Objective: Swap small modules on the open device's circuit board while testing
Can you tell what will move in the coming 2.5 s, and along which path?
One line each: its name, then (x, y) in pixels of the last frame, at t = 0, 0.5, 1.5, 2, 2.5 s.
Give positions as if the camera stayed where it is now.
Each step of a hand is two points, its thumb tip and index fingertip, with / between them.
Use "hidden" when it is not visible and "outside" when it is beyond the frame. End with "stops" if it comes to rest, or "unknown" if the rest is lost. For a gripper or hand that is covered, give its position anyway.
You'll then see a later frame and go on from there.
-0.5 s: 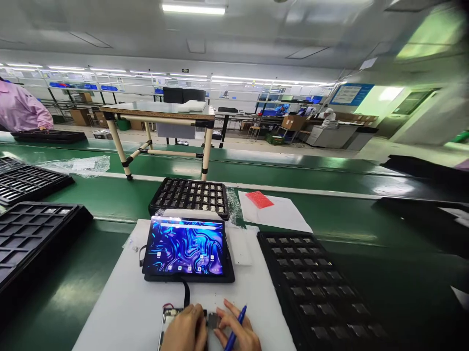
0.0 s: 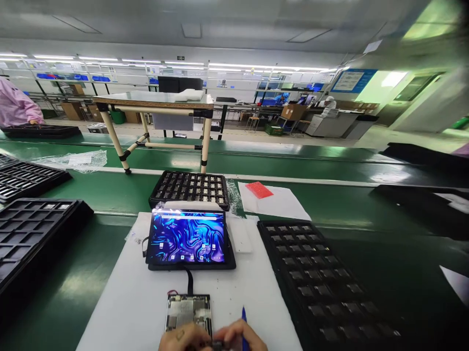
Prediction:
blue pen: (257, 326) (283, 345) outside outside outside
small dark circuit module with metal slot: (204, 317) (190, 334) hidden hidden (228, 339)
small black and yellow card tray: hidden (249, 321) (239, 295) stops

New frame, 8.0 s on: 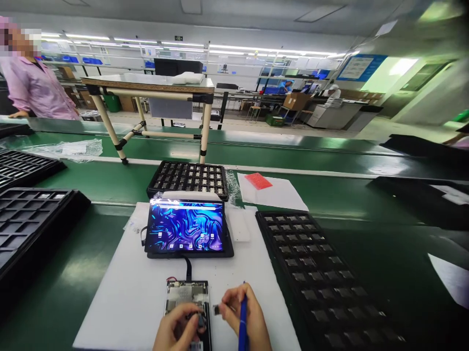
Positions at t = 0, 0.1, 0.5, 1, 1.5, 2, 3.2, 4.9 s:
blue pen: (243, 320) (238, 323) (236, 331) (234, 336) (239, 339) (239, 335) (242, 344) hidden
small dark circuit module with metal slot: hidden (202, 322) (202, 327) (202, 323) (204, 329) (206, 332) (212, 334) (210, 328)
small black and yellow card tray: (217, 309) (211, 319) (211, 323) (209, 321) (211, 329) (213, 333) (217, 335) hidden
right hand: (221, 300)/(236, 303) (217, 309)/(232, 309) (212, 316)/(230, 317) (210, 320)/(226, 322) (212, 329)/(230, 329) (212, 330)/(230, 328) (214, 334)/(234, 338) unknown

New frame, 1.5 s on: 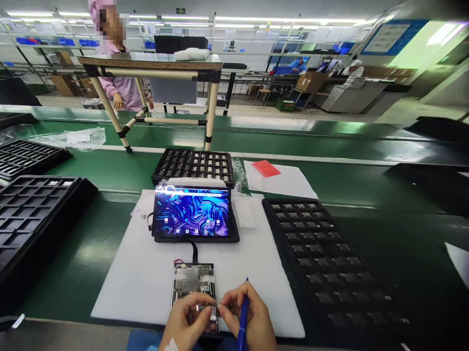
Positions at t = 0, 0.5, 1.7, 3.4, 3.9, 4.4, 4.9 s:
blue pen: (243, 316) (244, 312) (246, 320) hidden hidden (246, 312) (230, 300)
small dark circuit module with metal slot: (210, 306) (212, 309) (218, 311) (216, 306) (215, 306) (214, 312) (217, 272)
left hand: (214, 306)/(217, 307) (214, 306)/(216, 307) (223, 309)/(223, 309) (213, 304)/(218, 301) (212, 303)/(212, 301) (213, 327)/(220, 324) (199, 278)/(205, 270)

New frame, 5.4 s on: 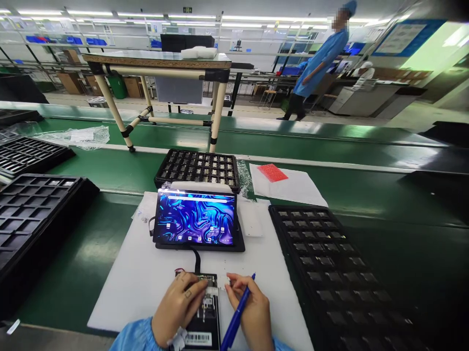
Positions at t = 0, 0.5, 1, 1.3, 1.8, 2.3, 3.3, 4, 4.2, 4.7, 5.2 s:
blue pen: (237, 314) (238, 314) (234, 314) (248, 302) (244, 302) (246, 302) (246, 301) (247, 302) (246, 302) (237, 307) (233, 307)
left hand: (202, 291)/(210, 282) (205, 295)/(211, 287) (209, 298)/(217, 285) (191, 286)/(202, 278) (195, 286)/(206, 281) (195, 289)/(206, 280) (195, 287)/(207, 284) (196, 287)/(206, 284) (194, 285)/(204, 280) (202, 289)/(206, 288) (206, 283)/(210, 286)
right hand: (227, 284)/(231, 289) (227, 285)/(232, 292) (226, 282)/(228, 283) (247, 281)/(245, 276) (247, 281)/(244, 273) (247, 281)/(244, 274) (248, 282)/(245, 273) (248, 282)/(246, 273) (249, 281)/(246, 274) (232, 291)/(225, 284) (231, 287)/(222, 282)

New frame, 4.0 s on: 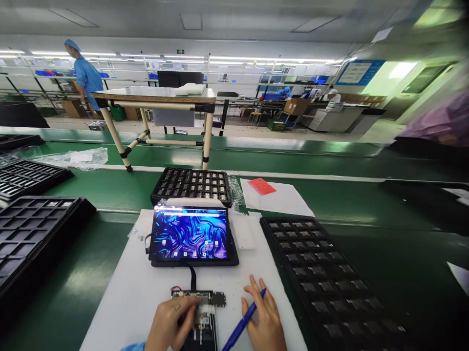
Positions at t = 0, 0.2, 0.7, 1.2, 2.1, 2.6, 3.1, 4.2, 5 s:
blue pen: (245, 320) (244, 321) (234, 325) (231, 326) hidden hidden (258, 328) (289, 343) (299, 347)
small dark circuit module with metal slot: (219, 298) (219, 298) (220, 299) (219, 299) (223, 346) (218, 350) outside (234, 329) (234, 330)
left hand: (192, 306)/(203, 301) (191, 304)/(200, 298) (199, 309)/(203, 308) (203, 303)/(207, 306) (217, 343)/(223, 341) unknown
right hand: (244, 298)/(242, 289) (245, 297)/(242, 290) (229, 309)/(222, 301) (228, 305)/(219, 300) unknown

